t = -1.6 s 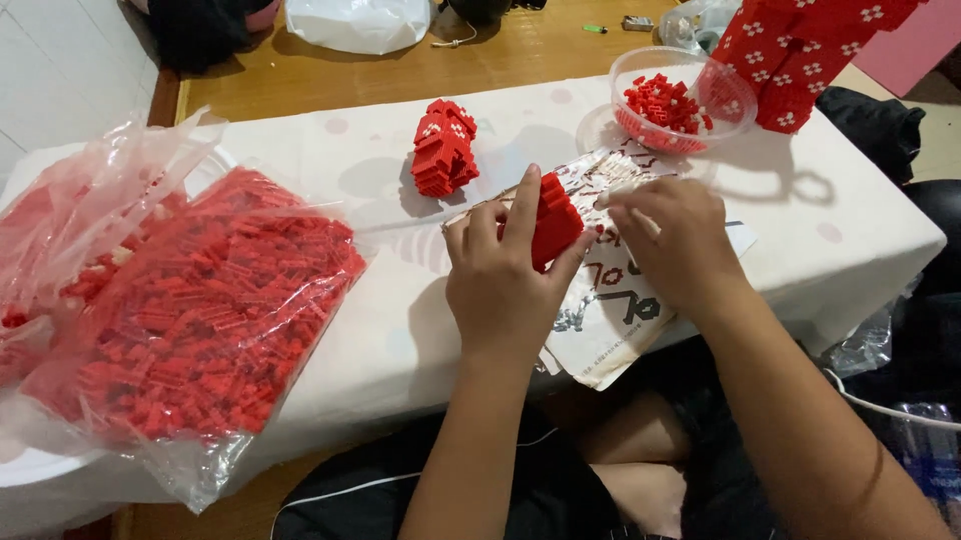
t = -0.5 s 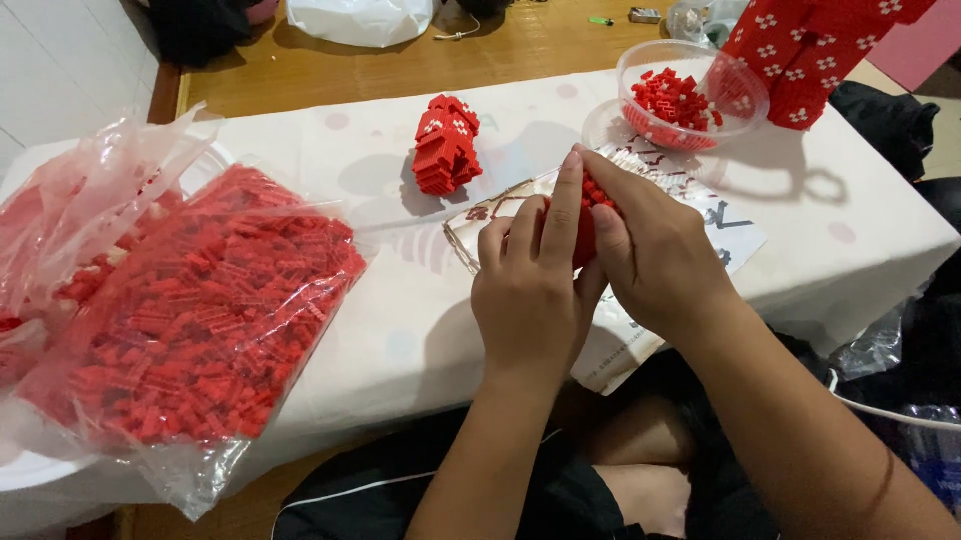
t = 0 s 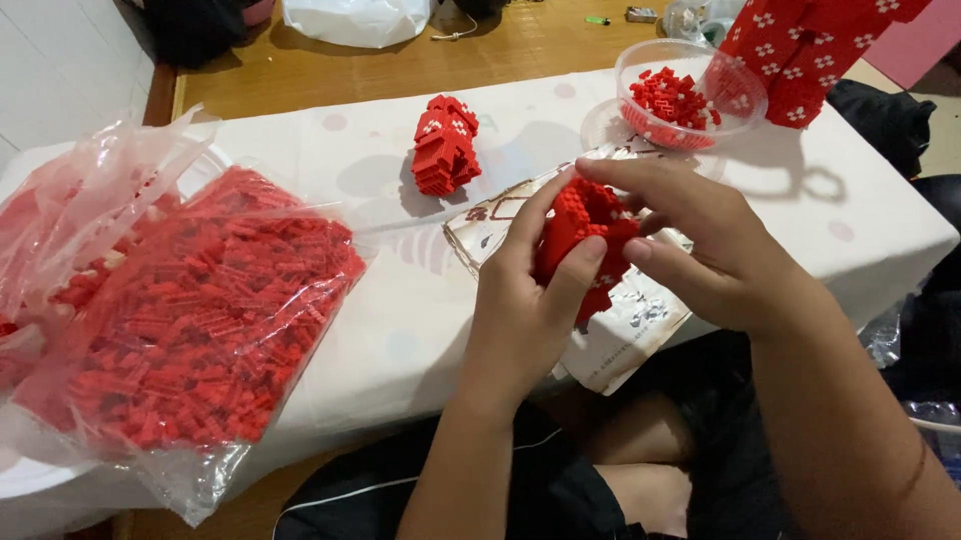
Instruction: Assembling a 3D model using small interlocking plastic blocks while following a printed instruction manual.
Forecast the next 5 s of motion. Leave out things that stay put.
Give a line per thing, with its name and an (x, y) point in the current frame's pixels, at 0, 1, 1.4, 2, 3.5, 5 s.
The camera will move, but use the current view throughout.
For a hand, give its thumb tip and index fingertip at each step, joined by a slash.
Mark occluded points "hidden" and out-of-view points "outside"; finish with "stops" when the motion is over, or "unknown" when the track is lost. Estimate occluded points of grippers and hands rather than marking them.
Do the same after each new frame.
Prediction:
hollow red block model section with white flower marks: (586, 243) (600, 263) (609, 253) (597, 230) (605, 287) (453, 207)
small ring of red and white blocks: hidden hidden hidden hidden (643, 251) (591, 250)
left hand: (593, 238)/(576, 172) (587, 248)/(593, 192) (507, 219)/(576, 194) (518, 209)/(548, 187) (648, 324)/(608, 233) (513, 226)/(518, 212)
right hand: (629, 242)/(590, 168) (620, 226)/(622, 232) (667, 264)/(653, 194) (655, 225)/(652, 160) (703, 250)/(664, 259) (611, 267)/(594, 256)

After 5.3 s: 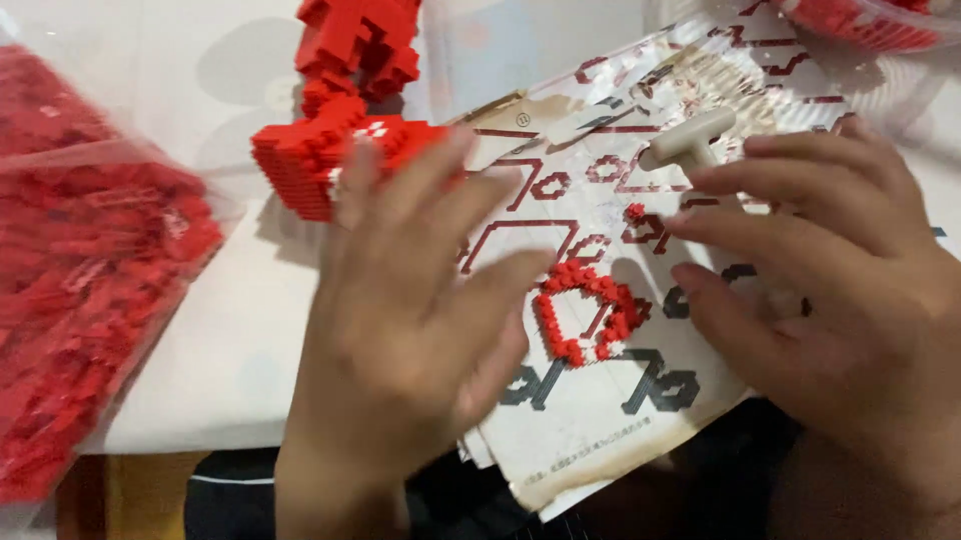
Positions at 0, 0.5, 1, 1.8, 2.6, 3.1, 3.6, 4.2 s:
small ring of red and white blocks: (587, 314) (613, 308) (592, 303) (586, 296) (593, 297) (602, 293) stops
left hand: (521, 283)/(536, 254) (576, 318)/(592, 279) (589, 354)/(562, 310) (541, 335)/(537, 339) (539, 307)/(522, 336) (542, 328)/(534, 317) (552, 317)/(532, 317) (559, 326)/(538, 308)
right hand: (678, 246)/(685, 223) (697, 285)/(727, 208) (690, 243)/(699, 200) (587, 321)/(593, 321) (596, 318)/(594, 305) (603, 318)/(605, 304) (607, 328)/(606, 318) (604, 331)/(610, 318)

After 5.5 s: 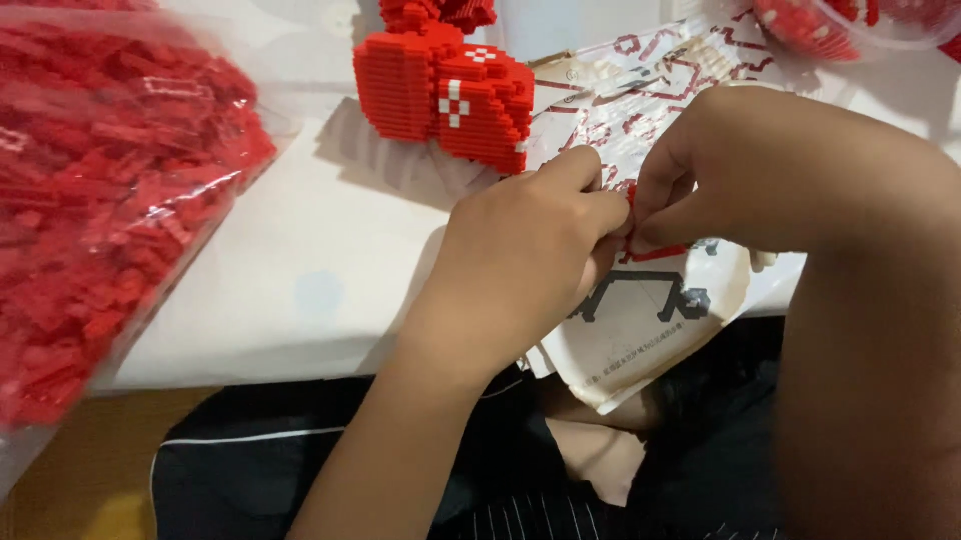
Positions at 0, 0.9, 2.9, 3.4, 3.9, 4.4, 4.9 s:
small ring of red and white blocks: (649, 228) (650, 213) (655, 210) (655, 223) (656, 235) (660, 234) (647, 231)
left hand: (584, 242)/(593, 251) (615, 274)/(618, 251) (601, 239)/(629, 241) (601, 262)/(622, 264) (608, 269)/(637, 248) (612, 261)/(635, 233) (535, 121)/outside
right hand: (651, 235)/(652, 248) (655, 250)/(668, 229) unknown

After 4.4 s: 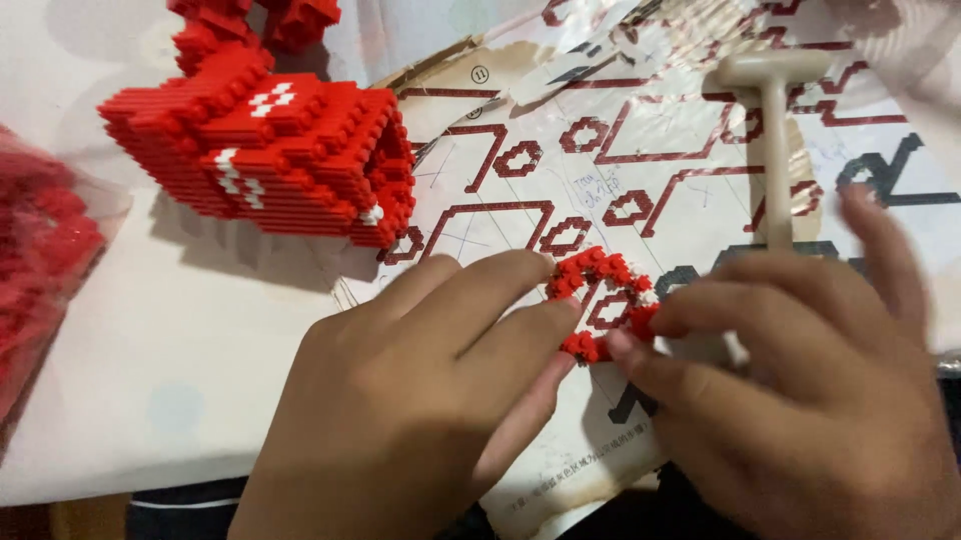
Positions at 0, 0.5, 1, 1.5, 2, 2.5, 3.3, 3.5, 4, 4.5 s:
hollow red block model section with white flower marks: (267, 153) (312, 128) (314, 159) (274, 172) (276, 182) (344, 204) (375, 196) (384, 202) (390, 209) (390, 232)
small ring of red and white blocks: (601, 305) (585, 297) outside (327, 55) (296, 94) (329, 136) (313, 92) (397, 181) (336, 156) (337, 168)
left hand: (534, 343)/(552, 316) (354, 189)/outside (335, 259)/(85, 120) unknown
right hand: (633, 347)/(633, 360) (581, 373)/(580, 228) (458, 63)/outside (444, 226)/outside (403, 293)/outside (392, 323)/(326, 19) (339, 251)/(329, 33) (345, 102)/(378, 74) (285, 48)/(259, 1) (284, 95)/(300, 69)

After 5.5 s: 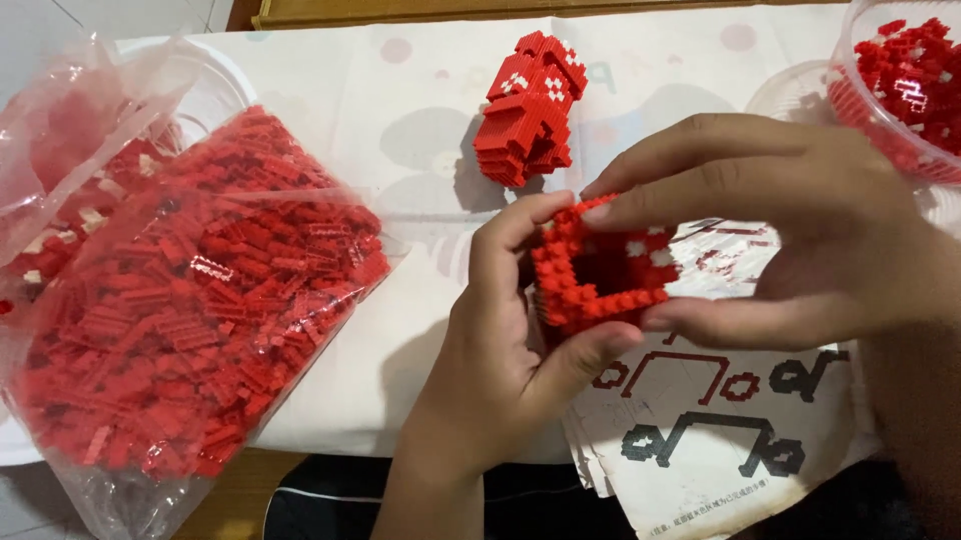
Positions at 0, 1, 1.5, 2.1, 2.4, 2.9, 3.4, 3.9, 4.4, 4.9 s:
hollow red block model section with white flower marks: (598, 273) (605, 299) (599, 293) (591, 276) (591, 275) (588, 261) (597, 240) (655, 235) (655, 239) (661, 241)
small ring of red and white blocks: (604, 261) (611, 289) (602, 278) (593, 251) (585, 229) (583, 215) (590, 167) (656, 110) stops
left hand: (629, 340)/(563, 200) (643, 357)/(588, 214) (625, 349)/(564, 196) (613, 326)/(568, 203) (564, 268)/(567, 197) (620, 319)/(556, 166) (616, 329)/(519, 139) (665, 355)/(545, 168) (710, 361)/(581, 194) (724, 377)/(577, 197)
right hand: (639, 320)/(602, 218) (652, 350)/(594, 216) (648, 341)/(593, 219) (634, 286)/(581, 190) (620, 259)/(580, 182) (616, 241)/(582, 180) (639, 195)/(580, 137) (713, 142)/(619, 54) (709, 125)/(617, 116) (713, 127)/(609, 116)

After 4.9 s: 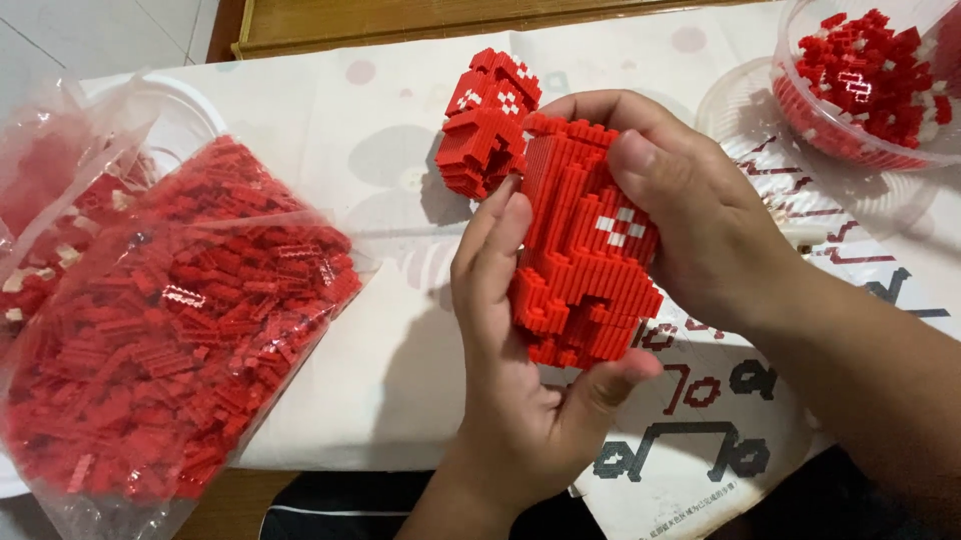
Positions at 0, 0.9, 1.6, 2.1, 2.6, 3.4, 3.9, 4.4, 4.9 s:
hollow red block model section with white flower marks: (586, 247) (586, 210) (574, 251) (531, 296) (519, 325) (534, 349) (530, 349) (520, 357) (548, 404)
left hand: (640, 372)/(507, 211) (443, 341)/(390, 295) (467, 342)/(464, 204) (533, 334)/(483, 224) (575, 436)/(476, 304) (554, 426)/(515, 349) (578, 501)/(506, 357) (574, 507)/(488, 342) (509, 431)/(370, 374)
right hand: (618, 140)/(541, 131) (663, 101)/(577, 110) (613, 341)/(580, 147) (571, 407)/(509, 243) (635, 419)/(548, 291) (667, 454)/(567, 357) (661, 456)/(566, 355) (710, 491)/(536, 225) outside/(518, 288)

